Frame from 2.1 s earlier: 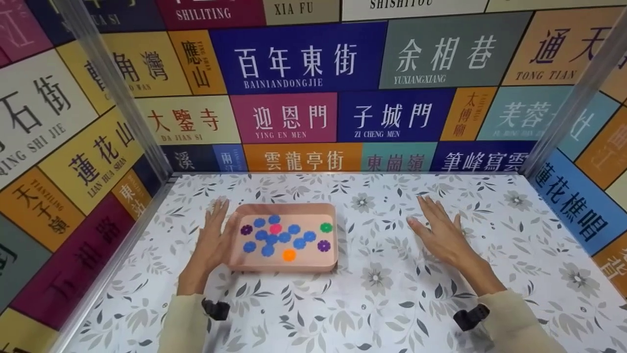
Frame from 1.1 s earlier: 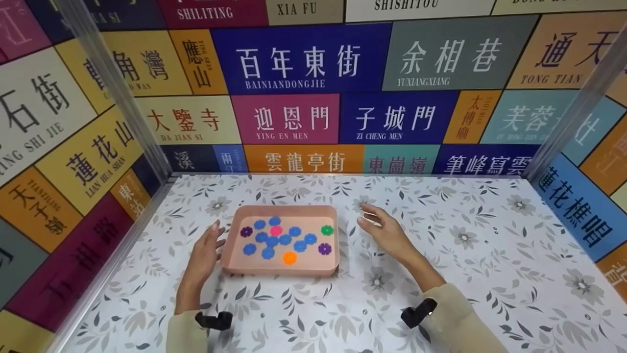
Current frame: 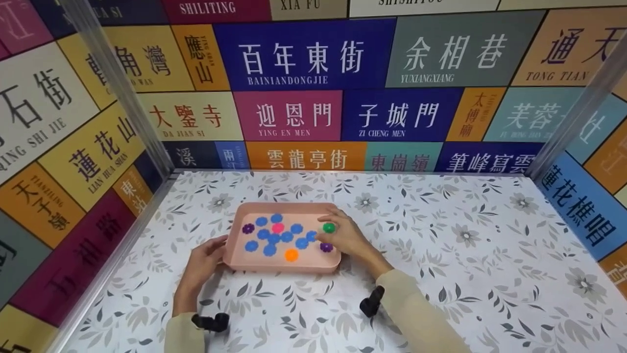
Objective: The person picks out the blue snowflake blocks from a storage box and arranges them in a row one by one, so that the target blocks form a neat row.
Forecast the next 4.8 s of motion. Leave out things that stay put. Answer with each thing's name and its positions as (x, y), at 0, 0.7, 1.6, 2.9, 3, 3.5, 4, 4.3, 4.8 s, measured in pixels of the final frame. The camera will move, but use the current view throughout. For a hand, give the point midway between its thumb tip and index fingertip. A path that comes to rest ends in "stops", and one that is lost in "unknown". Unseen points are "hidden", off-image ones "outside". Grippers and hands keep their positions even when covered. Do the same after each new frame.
blue snowflake block: (312, 235) (312, 235) (312, 236) (316, 233) (316, 232) (324, 221) (348, 211) (356, 213) (358, 224)
right hand: (323, 223) (319, 226) (316, 231) (320, 229) (320, 228) (330, 217) (352, 205) (361, 209) (364, 217)

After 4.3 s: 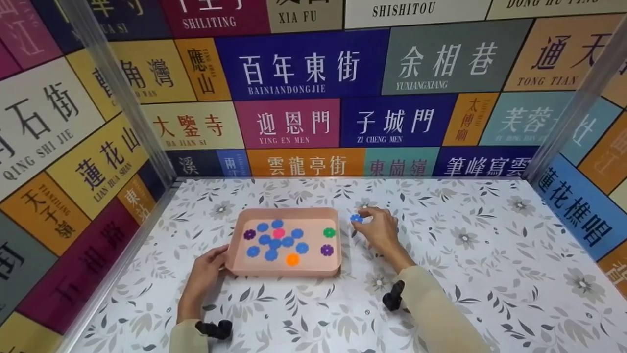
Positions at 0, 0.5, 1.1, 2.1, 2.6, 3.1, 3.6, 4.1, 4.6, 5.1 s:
right hand: (361, 213) (364, 221) (357, 215) (307, 235) (306, 241) (304, 244) (307, 246) (308, 245) (314, 248) (316, 249)

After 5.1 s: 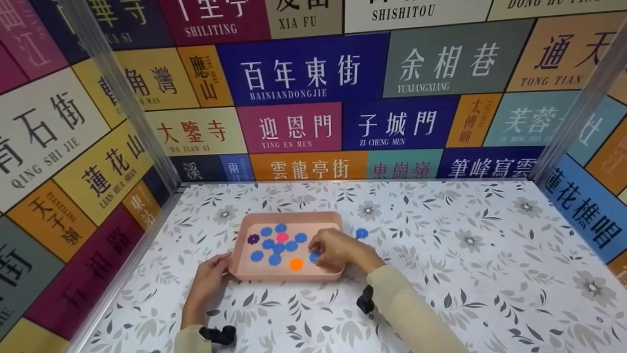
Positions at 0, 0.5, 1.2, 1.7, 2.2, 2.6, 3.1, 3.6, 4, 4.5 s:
blue snowflake block: (315, 258) (311, 260) (309, 261) (311, 261) (312, 260) (312, 257) (324, 238) (360, 224) (378, 231) (375, 232)
right hand: (319, 254) (321, 255) (316, 258) (317, 258) (318, 256) (318, 254) (331, 237) (366, 222) (384, 228) (382, 229)

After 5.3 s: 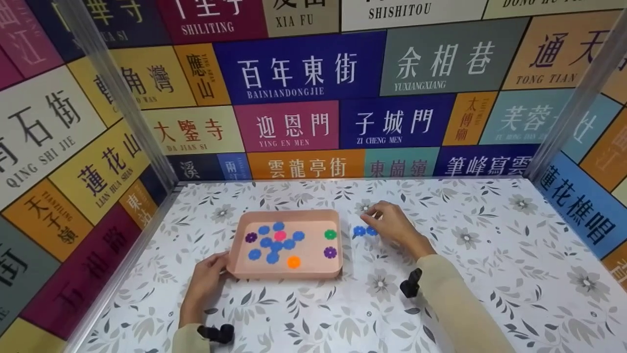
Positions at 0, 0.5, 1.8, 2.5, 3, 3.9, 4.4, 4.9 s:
right hand: (368, 214) (342, 207) (301, 230) (302, 233) (303, 234) (303, 234) (303, 235) (306, 239)

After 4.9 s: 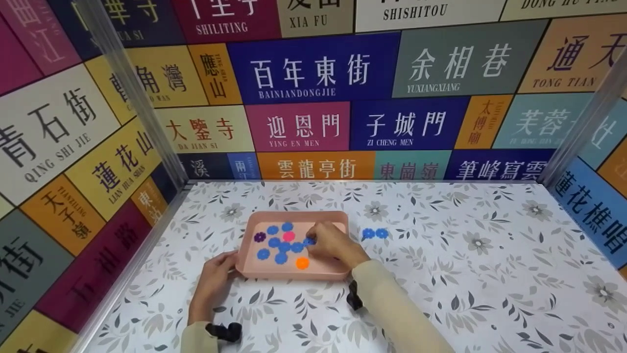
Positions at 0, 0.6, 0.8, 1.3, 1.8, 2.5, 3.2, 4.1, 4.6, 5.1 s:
blue snowflake block: (309, 242) (310, 242) (311, 240) (325, 225) (353, 218) (393, 224) (397, 231) stops
right hand: (314, 240) (316, 240) (315, 237) (329, 223) (357, 216) (397, 221) (401, 228) (377, 211) (337, 216) (312, 222)

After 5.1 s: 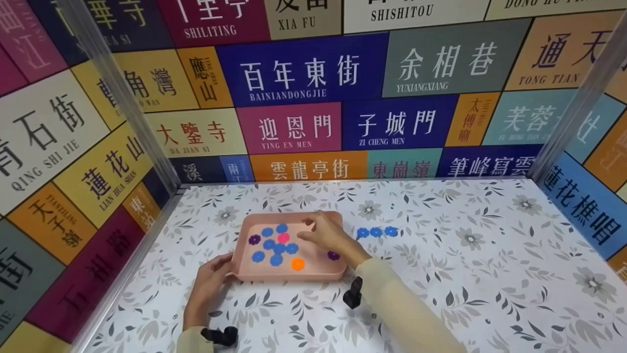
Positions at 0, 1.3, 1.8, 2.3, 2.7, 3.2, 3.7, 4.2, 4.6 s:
blue snowflake block: (291, 248) (292, 248) (290, 249) (290, 249) (291, 248) (296, 243) (313, 226) (340, 216) (361, 214)
right hand: (306, 223) (297, 245) (296, 246) (297, 245) (296, 245) (300, 240) (318, 224) (347, 213) (367, 212)

